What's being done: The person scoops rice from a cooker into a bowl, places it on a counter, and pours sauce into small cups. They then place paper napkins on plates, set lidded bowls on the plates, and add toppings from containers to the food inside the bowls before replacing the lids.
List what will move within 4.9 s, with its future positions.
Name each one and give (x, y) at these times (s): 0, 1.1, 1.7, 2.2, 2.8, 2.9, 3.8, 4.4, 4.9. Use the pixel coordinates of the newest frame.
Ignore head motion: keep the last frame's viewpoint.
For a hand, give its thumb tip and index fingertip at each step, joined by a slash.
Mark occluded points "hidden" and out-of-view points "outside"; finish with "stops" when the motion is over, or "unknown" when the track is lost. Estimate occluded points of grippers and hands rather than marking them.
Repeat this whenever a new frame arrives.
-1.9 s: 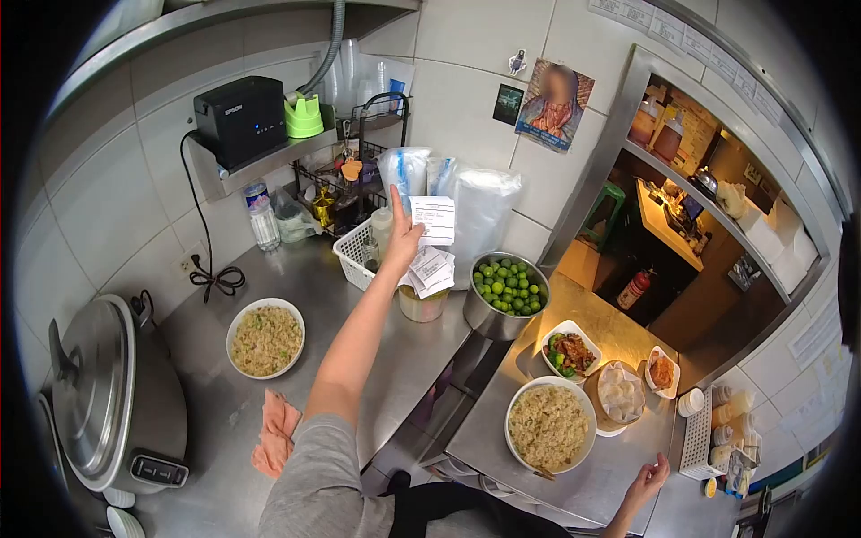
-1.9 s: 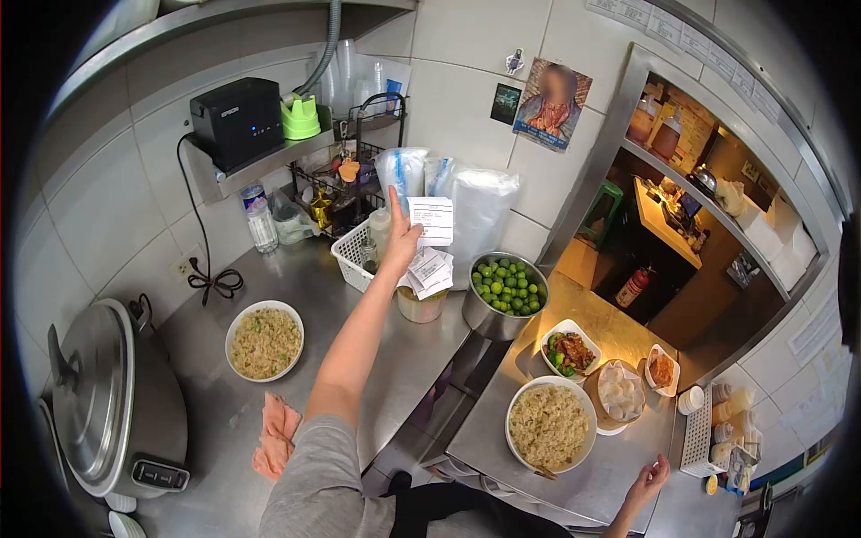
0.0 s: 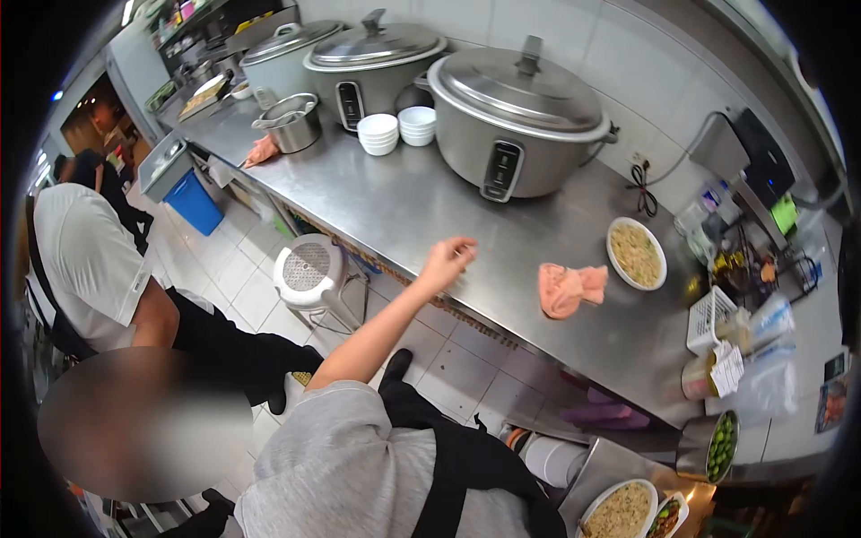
small white rice bowl: (378, 126) (369, 115) (308, 146) (270, 144) (249, 138) (245, 142) (246, 145) (323, 75) (414, 72)
steel rice cooker lid with black handle: (521, 89) (521, 89) (521, 89) (512, 58) (387, 36) (400, 38) stops
white plastic rice paddle: hidden (303, 110) (303, 110) (303, 110) (303, 110) (303, 110) (288, 83) (445, 34) (548, 72)
left hand: (473, 253)/(475, 244) (357, 124)/(357, 118) (309, 187)/(322, 180) (272, 172)/(295, 174) (246, 172)/(270, 170) (242, 177)/(265, 174) (242, 178)/(268, 178) (299, 113)/(350, 111) (384, 108)/(430, 119)
right hand: (691, 537)/(709, 537) (430, 228)/(425, 221) (524, 47)/(539, 48) (513, 19)/(537, 15) (390, 10)/(406, 5) (403, 13)/(423, 3) (305, 91)/(300, 80) (431, 53)/(438, 45) (554, 73)/(553, 70)

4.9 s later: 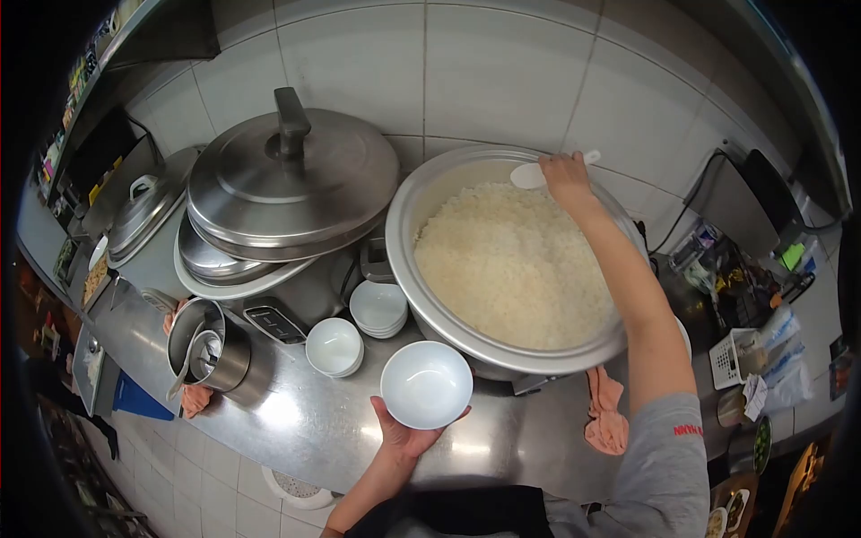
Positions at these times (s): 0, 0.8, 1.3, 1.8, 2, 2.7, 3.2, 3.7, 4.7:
small white rice bowl: (426, 385) (425, 378) (426, 374) (433, 378) (431, 372) (422, 369) (421, 369) (426, 371) (441, 233)
white plastic rice paddle: (541, 172) (540, 185) (502, 205) (504, 184) (481, 187) (486, 283) (453, 221) (502, 284) (547, 271)
left hand: (367, 398)/(429, 355) (370, 392)/(426, 360) (375, 393)/(424, 358) (384, 399)/(432, 366) (379, 394)/(427, 362) (370, 385)/(420, 345) (370, 389)/(417, 347) (375, 390)/(420, 350) (444, 223)/(425, 204)
right hand: (550, 173)/(546, 166) (550, 186)/(553, 185) (507, 204)/(509, 203) (508, 180)/(514, 177) (493, 184)/(491, 183) (496, 271)/(498, 267) (460, 218)/(459, 211) (514, 277)/(509, 275) (573, 278)/(562, 278)

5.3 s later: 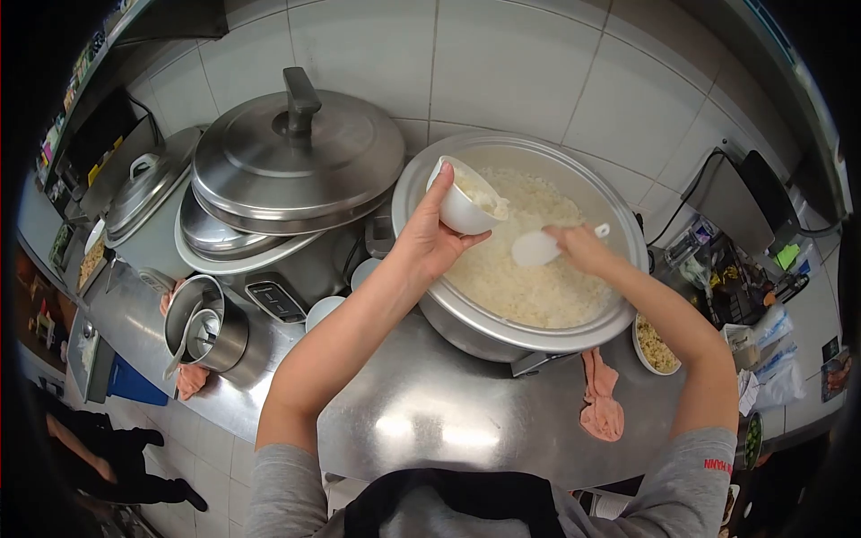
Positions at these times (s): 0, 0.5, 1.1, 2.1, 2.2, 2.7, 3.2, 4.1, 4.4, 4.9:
small white rice bowl: (467, 199) (469, 198) (488, 205) (449, 196) (449, 197) (465, 207) (476, 200) (445, 211) (455, 212) (467, 218)
white plastic rice paddle: (543, 245) (547, 302) (538, 177) (512, 296) (519, 303) (557, 178) (559, 156) (567, 249) (564, 287) (549, 165)
left hand: (447, 162)/(459, 181) (448, 163)/(463, 181) (453, 165)/(481, 185) (406, 159)/(445, 170) (406, 160)/(445, 171) (418, 172)/(462, 181) (436, 161)/(477, 168) (399, 176)/(444, 183) (407, 175)/(451, 183) (420, 178)/(464, 189)
right hand: (564, 244)/(549, 229) (565, 302)/(545, 293) (570, 201)/(549, 168) (535, 298)/(518, 282) (540, 309)/(523, 295) (588, 208)/(567, 176) (591, 202)/(574, 151) (590, 248)/(577, 244) (583, 287)/(570, 274) (582, 186)/(565, 156)

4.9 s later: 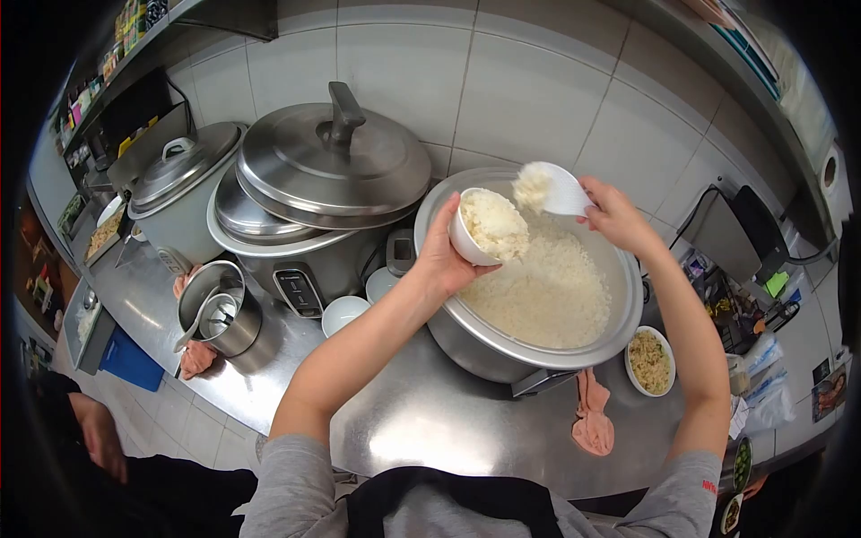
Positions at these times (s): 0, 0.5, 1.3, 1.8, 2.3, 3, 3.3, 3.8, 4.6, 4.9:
small white rice bowl: (487, 229) (491, 220) (507, 236) (510, 250) (498, 242) (502, 217) (477, 224) (417, 289) (248, 376) (274, 402)
white plastic rice paddle: (557, 191) (551, 176) (672, 112) (543, 213) (600, 224) (533, 265) (533, 223) (485, 270) (265, 279) (231, 298)
left hand: (453, 190)/(485, 206) (467, 183)/(497, 194) (473, 193)/(514, 209) (473, 204)/(515, 213) (456, 208)/(499, 214) (461, 198)/(483, 187) (439, 210)/(463, 196) (355, 272)/(415, 254) (213, 379)/(241, 356) (239, 402)/(270, 382)
right hand: (583, 209)/(571, 184) (581, 229)/(568, 178) (701, 169)/(698, 120) (608, 253)/(591, 198) (603, 262)/(609, 230) (536, 301)/(544, 271) (536, 301)/(547, 250) (499, 369)/(499, 311) (266, 315)/(248, 295) (210, 289)/(210, 274)

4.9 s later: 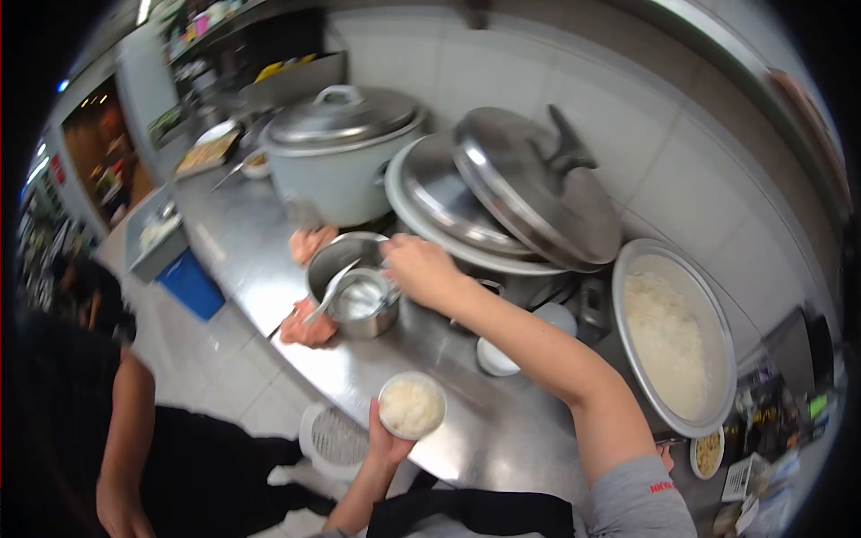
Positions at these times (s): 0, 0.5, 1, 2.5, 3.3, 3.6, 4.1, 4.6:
small white rice bowl: (410, 406) (412, 406) (415, 401) outside hidden hidden hidden hidden
steel rice cooker lid with black handle: (541, 184) (539, 184) (694, 254) (693, 339) stops
left hand: (369, 398)/(409, 384) (376, 392)/(412, 387) (381, 392)/(417, 387) outside outside stops
right hand: (391, 271)/(395, 255) (563, 152)/(582, 153) (728, 234)/(745, 228) outside unknown

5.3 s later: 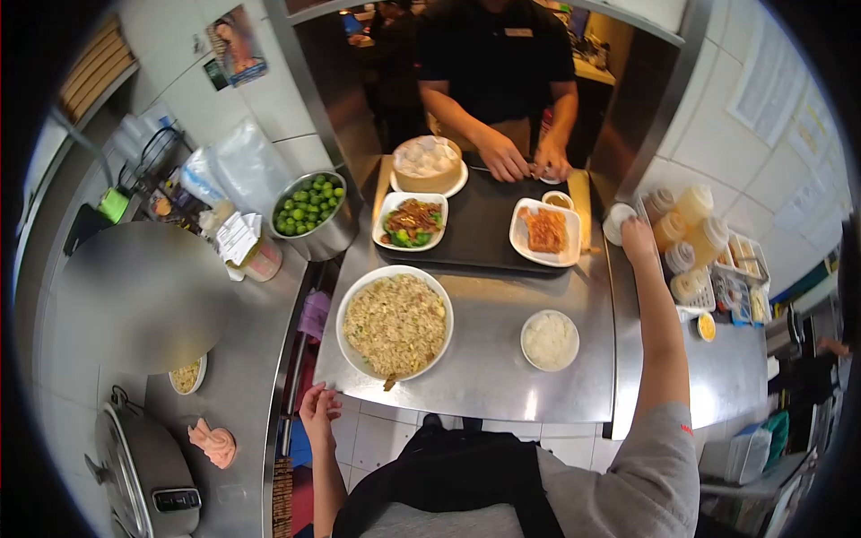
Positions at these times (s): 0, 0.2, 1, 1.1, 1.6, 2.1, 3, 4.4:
small white sauce cup: (620, 219) (620, 222) (635, 340) (637, 347) (647, 343) (648, 343) hidden (460, 456)
metal condiment spoon: hidden hidden (757, 273) (757, 273) (750, 258) (744, 258) (745, 257) hidden
left hand: (324, 392)/(324, 385) (344, 407)/(345, 402) (501, 454)/(507, 446) (537, 447)/(544, 435) (642, 373)/(640, 324) (643, 367)/(639, 318) unknown
right hand: (625, 230)/(624, 230) (631, 229)/(629, 229) (633, 356)/(638, 353) (650, 351)/(656, 345) (758, 276)/(757, 274) (754, 264)/(754, 264) (760, 251)/(761, 251) (473, 460)/(460, 459)

